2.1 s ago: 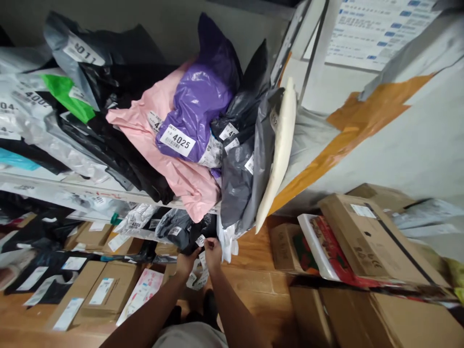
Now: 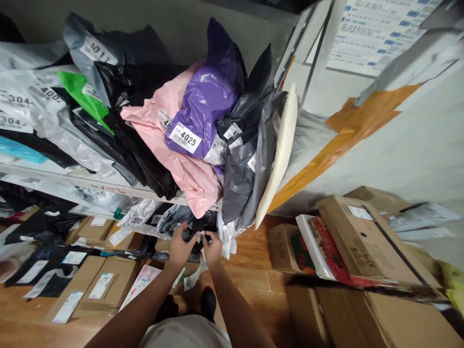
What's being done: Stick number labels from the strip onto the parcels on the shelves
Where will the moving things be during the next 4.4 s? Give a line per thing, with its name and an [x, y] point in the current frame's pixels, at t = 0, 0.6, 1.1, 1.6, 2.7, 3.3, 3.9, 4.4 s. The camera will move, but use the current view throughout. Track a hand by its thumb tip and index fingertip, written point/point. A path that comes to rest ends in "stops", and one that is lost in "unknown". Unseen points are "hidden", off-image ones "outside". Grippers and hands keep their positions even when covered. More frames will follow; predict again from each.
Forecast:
long strip of white number labels: [194, 275] [202, 258] [204, 265] [204, 256] [188, 267] [190, 264] [192, 260] [191, 259]
left hand: [195, 231]/[188, 222] [196, 227]/[198, 221] stops

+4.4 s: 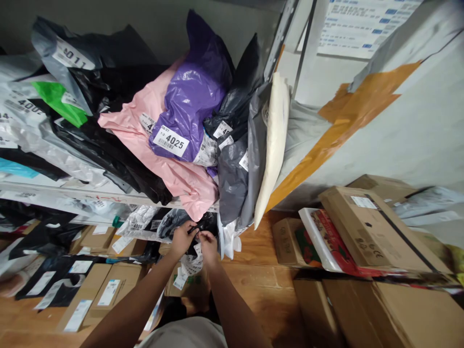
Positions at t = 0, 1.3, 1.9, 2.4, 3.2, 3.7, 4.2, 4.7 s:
long strip of white number labels: [192, 263] [187, 269] [189, 277] [192, 276] [199, 271] [201, 271] stops
black plastic parcel: [202, 225] [198, 230] [203, 229] [203, 229] [196, 231] [192, 238] stops
left hand: [197, 228]/[196, 227] [191, 223]/[188, 226] [195, 238]/[202, 233] [196, 237]/[196, 240] [197, 236]/[196, 238] [199, 237]/[201, 240] [200, 238]/[197, 238] [202, 235]/[198, 236]
right hand: [199, 232]/[199, 235] [206, 243]/[202, 247] [200, 248]/[197, 249] [200, 243]/[198, 240] [199, 235]/[195, 238] [200, 235]/[195, 237] [199, 241]/[198, 235] [200, 238]/[201, 232]

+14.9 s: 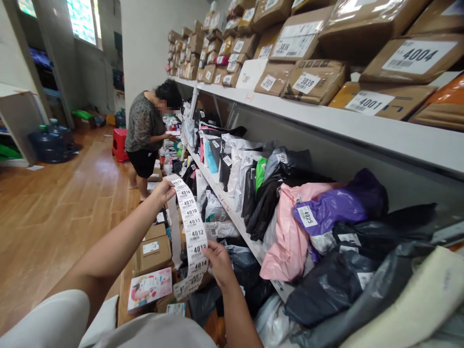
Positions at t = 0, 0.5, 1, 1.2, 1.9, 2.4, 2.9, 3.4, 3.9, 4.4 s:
long strip of white number labels: [194, 237] [206, 244] [207, 249] [204, 249] [198, 243] [191, 242] [187, 239] [188, 223] stops
left hand: [180, 184]/[183, 176] [203, 267]/[209, 263] [196, 287]/[203, 282] [193, 285]/[197, 283] [182, 275]/[181, 277] [172, 270]/[164, 274] [166, 267]/[159, 271] [169, 254]/[172, 260] [173, 257]/[175, 265] [170, 255]/[176, 266]
right hand: [201, 248]/[198, 243] [217, 206]/[218, 205] [227, 197]/[229, 195] [229, 195]/[231, 193] [236, 192]/[233, 192] [235, 192]/[234, 193] [234, 193]/[235, 193] [236, 192]/[237, 189] [238, 187]/[240, 184] [239, 185]/[240, 183]

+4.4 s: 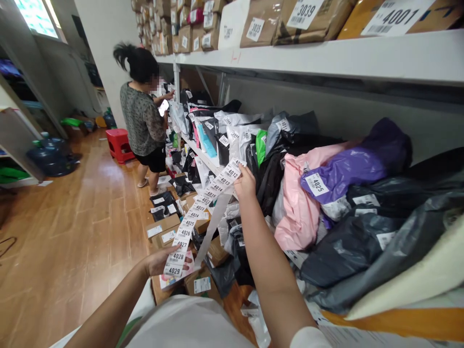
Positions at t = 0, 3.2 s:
long strip of white number labels: [194, 213] [203, 251]
left hand: [181, 244]/[190, 252] [203, 242]/[207, 241]
right hand: [238, 165]/[239, 162] [204, 243]/[205, 243]

